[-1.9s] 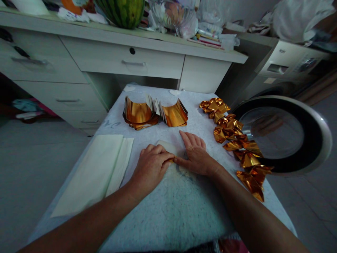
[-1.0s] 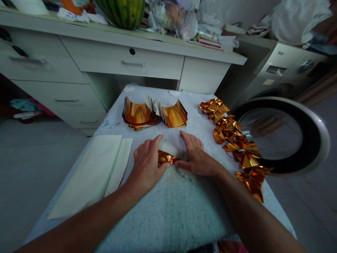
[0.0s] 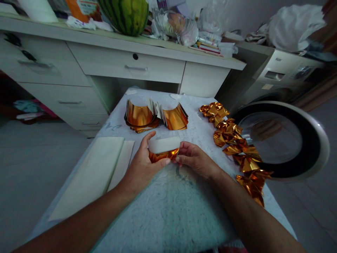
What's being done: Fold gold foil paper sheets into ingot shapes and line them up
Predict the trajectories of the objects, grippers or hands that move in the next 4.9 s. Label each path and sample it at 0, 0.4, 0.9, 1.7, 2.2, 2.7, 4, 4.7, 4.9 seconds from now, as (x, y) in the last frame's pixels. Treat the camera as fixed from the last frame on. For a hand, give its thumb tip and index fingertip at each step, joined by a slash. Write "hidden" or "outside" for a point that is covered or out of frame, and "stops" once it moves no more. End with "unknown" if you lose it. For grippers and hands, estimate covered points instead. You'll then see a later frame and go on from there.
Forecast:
white-backed gold foil sheet: (164, 149) (166, 148) (169, 153) (176, 162) (177, 162) (178, 156) (171, 164) (168, 164) (167, 162)
left hand: (169, 158)/(154, 133) (170, 158)/(159, 136) (165, 151)/(159, 136) (174, 176)/(178, 170) (173, 170)/(174, 172) (175, 179)/(182, 167) (170, 175)/(169, 179) (162, 170)/(163, 174) (163, 171)/(163, 173)
right hand: (174, 159)/(175, 152) (176, 154)/(178, 148) (177, 149)/(181, 148) (179, 153)/(180, 149) (184, 154)/(179, 152) (181, 150)/(180, 147) (179, 170)/(173, 168) (171, 171)/(170, 171) (169, 169)/(169, 171)

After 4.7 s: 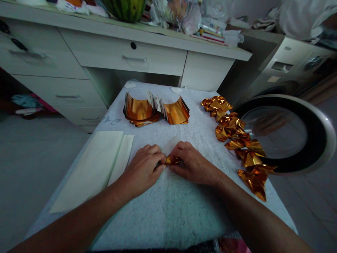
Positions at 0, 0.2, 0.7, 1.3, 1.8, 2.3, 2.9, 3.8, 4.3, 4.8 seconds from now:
white-backed gold foil sheet: (169, 159) (168, 157) (168, 156) (168, 155) (168, 156) (169, 156) (171, 156) (171, 156) (171, 157) (175, 152)
left hand: (163, 165)/(164, 168) (164, 166)/(164, 168) (163, 161)/(163, 166) (164, 158)/(163, 165) (163, 159)/(161, 164) (163, 159)/(161, 164) (164, 158)/(170, 159) stops
right hand: (172, 166)/(171, 165) (170, 163)/(170, 165) (174, 160)/(174, 163) (173, 158)/(174, 162) (174, 158)/(175, 162) (175, 158)/(174, 158) (174, 158)/(171, 151) (173, 159)/(165, 136) (180, 159)/(164, 136) (184, 145)/(180, 136)

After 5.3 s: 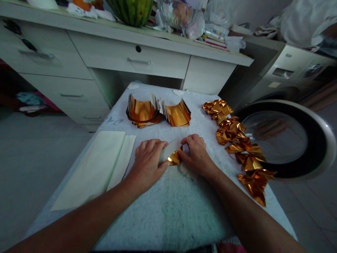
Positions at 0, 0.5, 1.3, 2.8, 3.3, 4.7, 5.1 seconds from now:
white-backed gold foil sheet: (173, 154) (175, 154) (172, 147) (167, 147) (166, 151) (164, 155) (164, 155)
left hand: (166, 160)/(168, 145) (166, 160)/(169, 141) (164, 146)/(155, 131) (160, 145)/(165, 136) (161, 150)/(172, 144) (160, 158)/(172, 153) (160, 160)/(171, 153)
right hand: (181, 151)/(181, 145) (180, 153)/(179, 147) (180, 149)/(182, 145) (184, 156)/(179, 139) (173, 164)/(167, 166) (169, 162)/(170, 164) (170, 162)/(170, 163)

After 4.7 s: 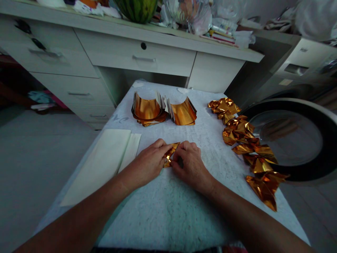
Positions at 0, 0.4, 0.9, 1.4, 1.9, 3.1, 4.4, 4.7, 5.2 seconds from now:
left hand: (165, 157)/(177, 152) (166, 159)/(177, 153) (164, 159)/(166, 163) (166, 161)/(168, 163) (167, 163)/(168, 164) (164, 163)/(168, 163) (167, 159)/(171, 140) (164, 147)/(167, 136) (161, 145)/(168, 146)
right hand: (175, 162)/(175, 163) (175, 162)/(175, 162) (175, 161)/(174, 161) (175, 161)/(174, 161) (175, 161)/(174, 161) (183, 160)/(183, 151) (183, 149)/(181, 150) (183, 150)/(182, 148) (181, 155)/(178, 155)

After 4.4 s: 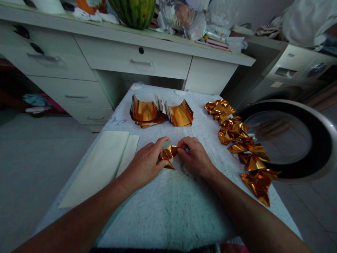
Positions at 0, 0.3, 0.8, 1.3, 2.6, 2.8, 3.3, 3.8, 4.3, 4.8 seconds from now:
left hand: (165, 160)/(169, 141) (161, 148)/(164, 137) (159, 146)/(166, 147) (161, 150)/(166, 151) (168, 167)/(170, 165) (167, 166)/(169, 166) (168, 164)/(171, 166) (168, 162)/(169, 165) (167, 161)/(167, 166) (169, 160)/(169, 164)
right hand: (180, 150)/(178, 150) (181, 150)/(180, 148) (178, 155)/(175, 155) (179, 158)/(175, 159) (180, 166)/(176, 165) (181, 168)/(176, 164) (179, 163)/(177, 164) (177, 161)/(176, 158) (181, 154)/(175, 156) (178, 158)/(175, 161)

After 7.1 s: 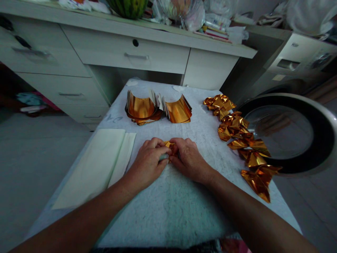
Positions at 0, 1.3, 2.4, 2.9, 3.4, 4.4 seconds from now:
left hand: (166, 158)/(172, 156) (167, 165)/(171, 155) (168, 159)/(170, 158) (163, 157)/(168, 154) (158, 154)/(161, 157) (163, 152)/(161, 155)
right hand: (172, 156)/(169, 145) (173, 161)/(172, 161) (178, 158)/(173, 159) (175, 155)/(174, 158) (179, 154)/(176, 157) (179, 153)/(178, 154)

